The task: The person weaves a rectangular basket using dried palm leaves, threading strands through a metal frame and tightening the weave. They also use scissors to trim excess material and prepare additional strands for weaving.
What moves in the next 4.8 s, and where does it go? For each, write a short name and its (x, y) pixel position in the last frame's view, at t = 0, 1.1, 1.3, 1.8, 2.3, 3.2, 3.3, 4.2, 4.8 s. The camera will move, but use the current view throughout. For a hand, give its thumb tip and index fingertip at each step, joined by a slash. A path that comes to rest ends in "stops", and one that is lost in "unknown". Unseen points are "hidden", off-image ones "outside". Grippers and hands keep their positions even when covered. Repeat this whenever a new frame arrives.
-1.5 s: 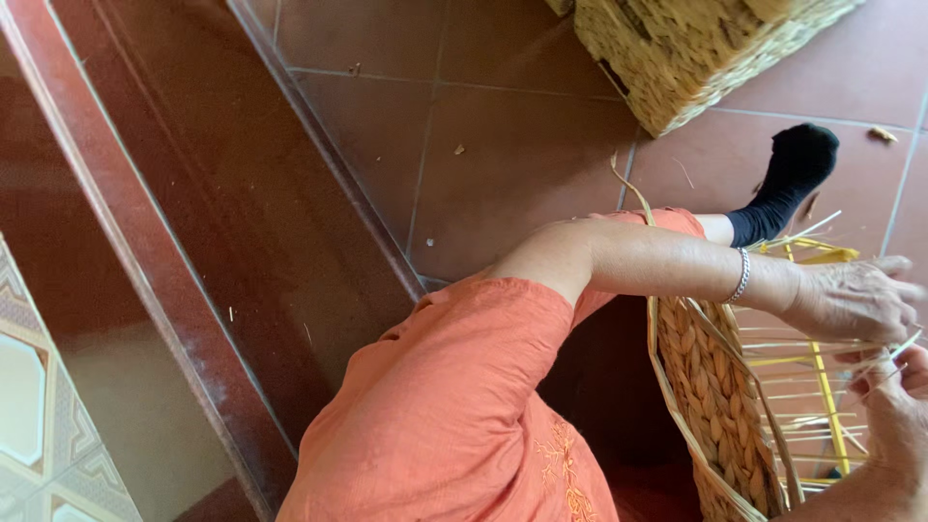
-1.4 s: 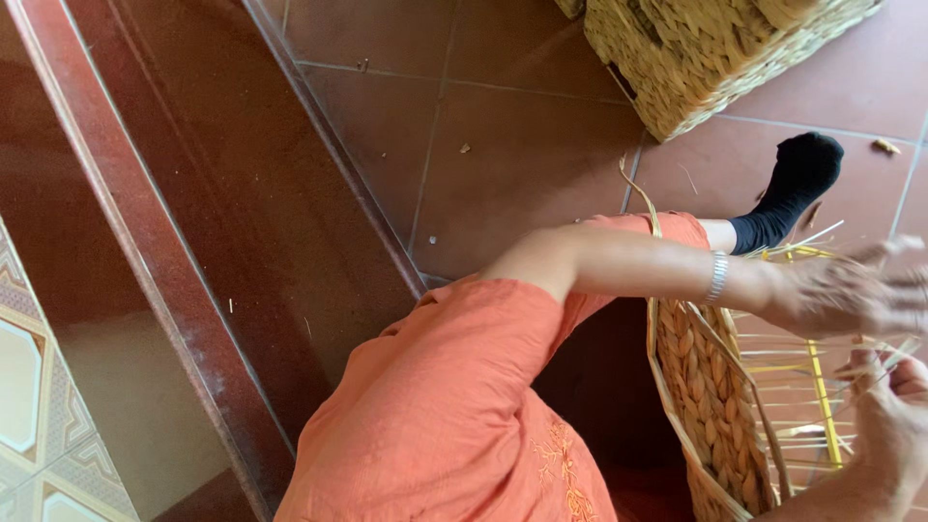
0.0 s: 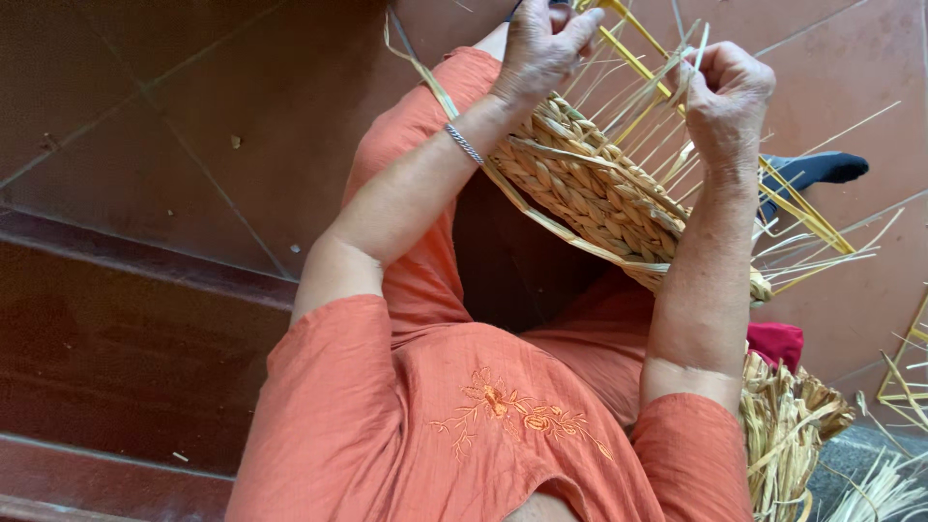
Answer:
partly woven basket with yellow metal frame: (616, 181) (546, 209) (559, 221) (542, 223) (567, 224) (547, 275) (557, 270) (590, 260) (558, 225)
left hand: (597, 14)/(595, 10) (473, 65)/(465, 96) (471, 76)/(458, 104) (430, 95)/(439, 95) (420, 110)/(433, 107) (407, 122)/(419, 119) (442, 146)/(461, 135) (611, 208)/(610, 205) (587, 149)/(578, 141)
right hand: (683, 64)/(679, 65) (575, 160)/(590, 131) (720, 251)/(727, 246) (690, 288)/(656, 271) (689, 317)/(657, 321) (633, 367)/(612, 364) (619, 356)/(600, 351) (541, 303)/(554, 292) (652, 226)/(659, 221)

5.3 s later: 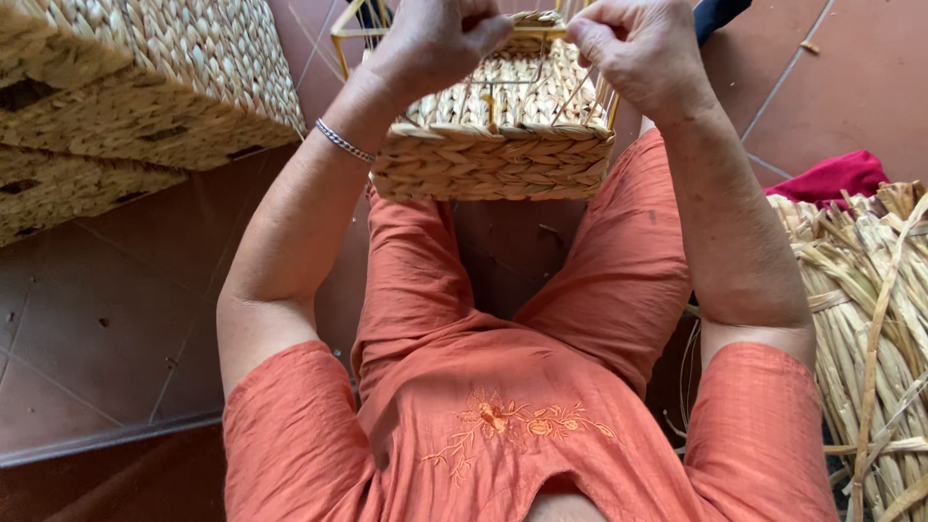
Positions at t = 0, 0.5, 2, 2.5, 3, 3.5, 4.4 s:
partly woven basket with yellow metal frame: (496, 116) (503, 108) (482, 131) (491, 125) (480, 112) (469, 108) (416, 62)
right hand: (577, 26)/(568, 32) outside/(597, 14) (719, 48)/(711, 59) (601, 109)/(594, 98) (619, 94)/(625, 81) (531, 195)/(580, 110) (520, 116)/(534, 89)

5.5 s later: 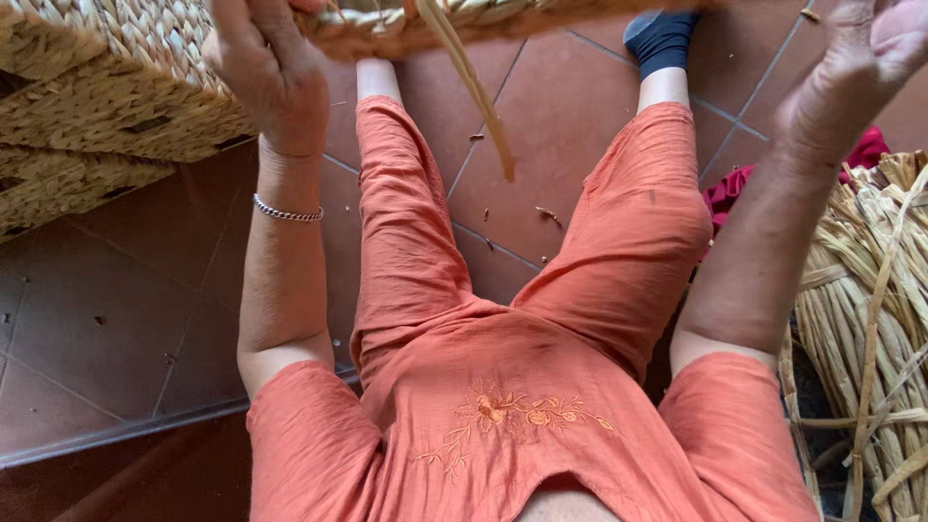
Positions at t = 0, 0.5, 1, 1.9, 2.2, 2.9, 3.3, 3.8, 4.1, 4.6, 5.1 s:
partly woven basket with yellow metal frame: (486, 17) (517, 115) (504, 143) (513, 143) (513, 135) (510, 130) (517, 118) (498, 90) (498, 79) (474, 76) (480, 67)
left hand: outside (337, 73)/(349, 74) (417, 122)/(425, 99) (510, 84)/(517, 92) (509, 81)/(506, 88) (506, 40)/(506, 46) (510, 36)/(517, 40) (506, 24)/(498, 29) (496, 1)/outside outside outside
right hand: outside (683, 103)/(710, 59) (638, 134)/(657, 116) (643, 131)/(662, 111) (571, 72)/(569, 59) (559, 48)/(557, 49) (558, 32)/(559, 27) (513, 5)/outside outside outside/(467, 4) outside

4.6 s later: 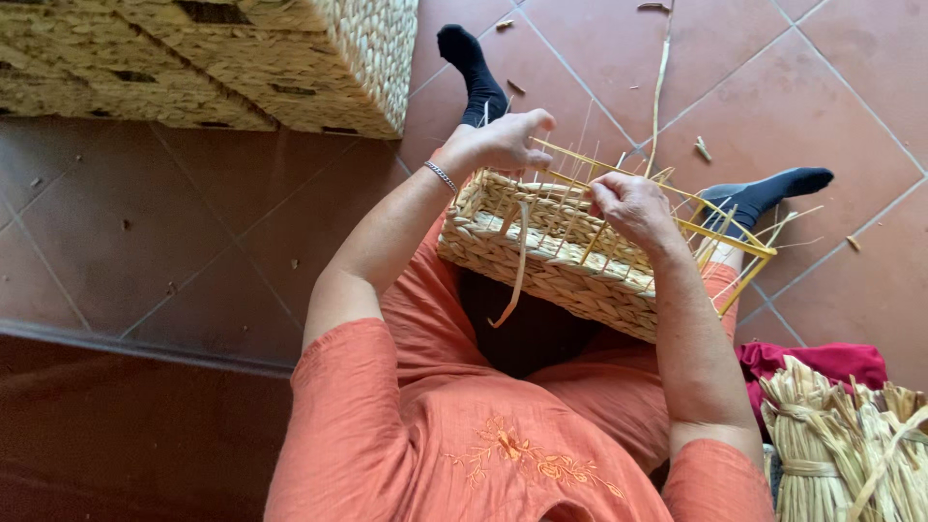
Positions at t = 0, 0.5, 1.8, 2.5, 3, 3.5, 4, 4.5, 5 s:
partly woven basket with yellow metal frame: (573, 244) (582, 241) (545, 266) (581, 286) (590, 284) (584, 274) (589, 278) (573, 267) (663, 240)
left hand: (547, 160)/(544, 135) (527, 109)/(525, 131) (560, 211)/(555, 207) (537, 187)/(539, 183) (664, 245)/(651, 248) (662, 248)/(658, 250) (577, 246)/(595, 226) (477, 242)/(458, 212) (519, 194)/(511, 161)
right hand: (595, 187)/(591, 191) (591, 189)/(590, 188) (548, 229)/(562, 212) (711, 330)/(716, 328) (694, 281)/(703, 273) unknown

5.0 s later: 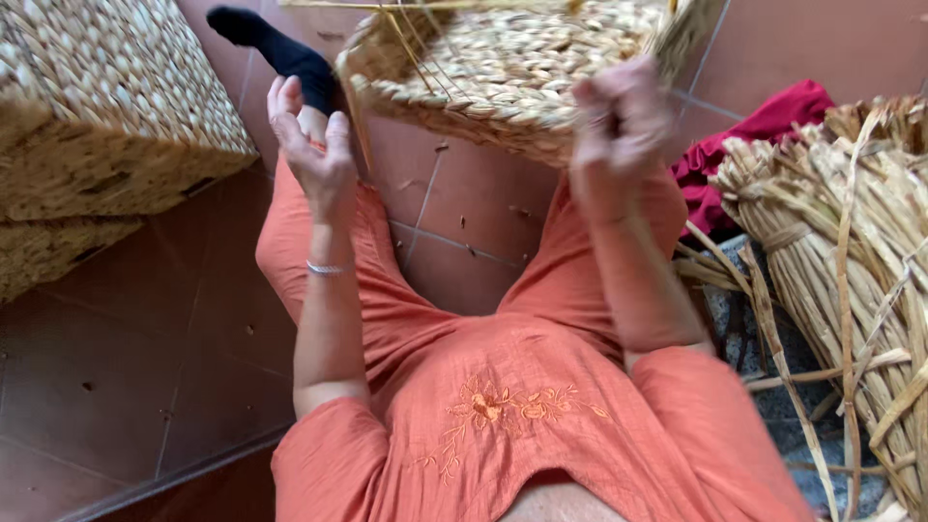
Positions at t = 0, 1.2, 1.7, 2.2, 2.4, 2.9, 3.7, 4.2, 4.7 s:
partly woven basket with yellow metal frame: (508, 58) (543, 141) (535, 136) (528, 131) (505, 135) (495, 131) (514, 139) (454, 124) (390, 107)
left hand: (339, 119)/(292, 85) (548, 65)/(549, 73) unknown
right hand: (584, 81)/(584, 104) (631, 84)/(640, 74) unknown

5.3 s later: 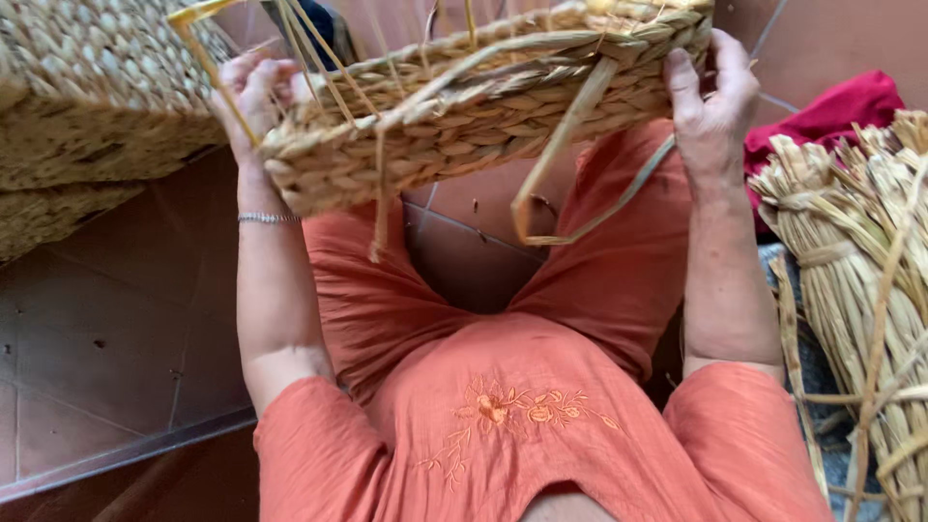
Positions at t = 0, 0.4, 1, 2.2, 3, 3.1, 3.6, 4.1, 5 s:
partly woven basket with yellow metal frame: (478, 94) (484, 141) (480, 146) (483, 159) (475, 157) (474, 161) (483, 156) (482, 151) (489, 160)
left hand: (268, 53)/(272, 52) (296, 110)/(303, 107) (420, 158)/(410, 160) (395, 175)/(392, 140) (515, 113)/(521, 115) (515, 145)/(523, 140) (458, 155)/(440, 148) (431, 172)/(415, 174) (408, 161)/(419, 161)
right hand: (672, 58)/(684, 36) (622, 135)/(652, 126) (571, 95)/(571, 93) (559, 147)/(548, 126) (555, 118)/(556, 111) (552, 118)/(552, 110) (538, 138)/(542, 135) (538, 118)/(540, 109) (556, 160)/(524, 133)

